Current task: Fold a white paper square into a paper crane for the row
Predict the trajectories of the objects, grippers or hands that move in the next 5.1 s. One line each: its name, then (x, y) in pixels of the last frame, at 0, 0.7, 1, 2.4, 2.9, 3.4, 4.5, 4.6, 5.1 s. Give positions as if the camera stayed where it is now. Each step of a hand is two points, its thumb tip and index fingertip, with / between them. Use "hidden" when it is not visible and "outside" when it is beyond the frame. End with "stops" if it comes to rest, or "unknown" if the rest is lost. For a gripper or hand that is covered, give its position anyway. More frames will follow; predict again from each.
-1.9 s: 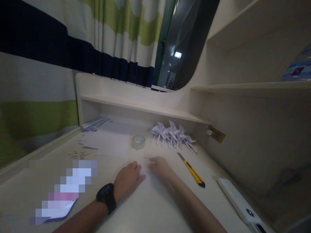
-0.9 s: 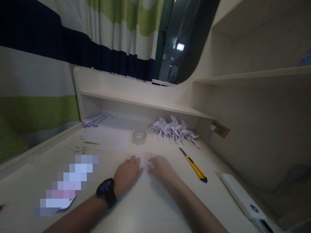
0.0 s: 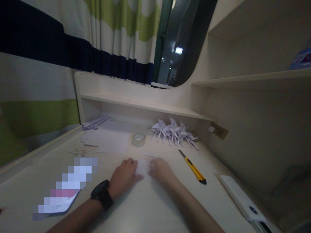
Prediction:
folded white paper triangle: (143, 168) (145, 163) (146, 163) (148, 178) (150, 180) stops
yellow utility knife: (193, 167) (193, 167) (193, 167) (190, 167) (195, 190) (197, 192) (197, 195) stops
left hand: (140, 175)/(138, 169) (140, 166)/(136, 156) (136, 163)/(134, 166) (156, 192)/(159, 195) (155, 192)/(160, 191) stops
right hand: (149, 174)/(150, 165) (152, 168)/(150, 156) (155, 168)/(154, 159) (190, 171)/(187, 166) (193, 194)/(176, 185) (194, 199)/(176, 190) (191, 201)/(175, 190) stops

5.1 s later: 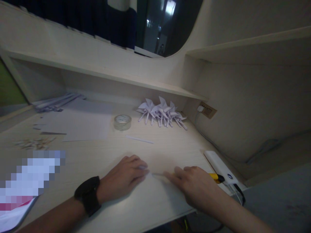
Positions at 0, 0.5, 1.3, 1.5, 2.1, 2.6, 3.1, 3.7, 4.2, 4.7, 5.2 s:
folded white paper triangle: (140, 167) (140, 167) (135, 167) stops
left hand: (146, 176)/(151, 177) (146, 177)/(151, 178) (149, 183)/(155, 181) (148, 182)/(156, 180) (149, 184)/(156, 183) stops

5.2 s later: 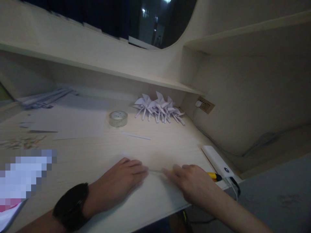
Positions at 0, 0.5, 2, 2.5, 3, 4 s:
yellow utility knife: (185, 173) (197, 168) (175, 164) (174, 168) (175, 171) (176, 171)
left hand: (146, 181)/(154, 177) (141, 181)/(151, 180) (131, 179)/(140, 168) (128, 184)/(139, 185) (128, 185)/(141, 182) (128, 186)/(139, 187)
right hand: (181, 179)/(165, 172) (198, 174)/(174, 162) (176, 169)/(158, 162) (173, 174)/(157, 169) (172, 175)/(156, 170) (171, 176)/(156, 171)

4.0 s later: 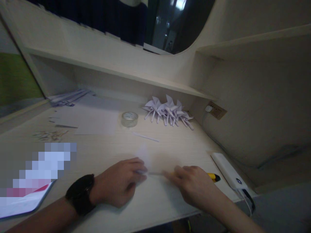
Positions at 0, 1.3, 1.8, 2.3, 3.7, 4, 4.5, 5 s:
left hand: (138, 184)/(149, 186) (136, 186)/(149, 184) (138, 186)/(151, 182) (138, 189)/(151, 182) (138, 188)/(149, 184) (136, 188)/(149, 184) (137, 187)/(152, 182) (137, 189)/(153, 181)

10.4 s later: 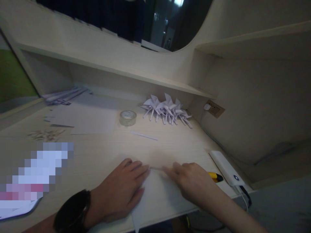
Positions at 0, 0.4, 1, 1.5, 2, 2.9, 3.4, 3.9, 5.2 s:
folded white paper triangle: (142, 197) (142, 198) (142, 198) (142, 197) (142, 197) (140, 196) (136, 191) (137, 177) (126, 160)
yellow utility knife: (187, 173) (187, 172) (186, 173) (187, 173) (186, 173) (186, 171) (195, 169) (193, 168) (190, 176)
left hand: (143, 188)/(153, 175) (141, 189)/(153, 174) (140, 191)/(152, 175) (140, 190)/(153, 174) (140, 189)/(153, 174) (142, 187)/(153, 174) (143, 179)/(147, 175) (145, 173)/(147, 165) (140, 178)/(155, 177)
right hand: (180, 176)/(166, 170) (178, 175)/(166, 170) (178, 175)/(167, 170) (178, 175)/(167, 170) (179, 175)/(167, 170) (181, 174)/(167, 169) (191, 173)/(174, 164) (191, 172)/(173, 163) (187, 181)/(170, 173)

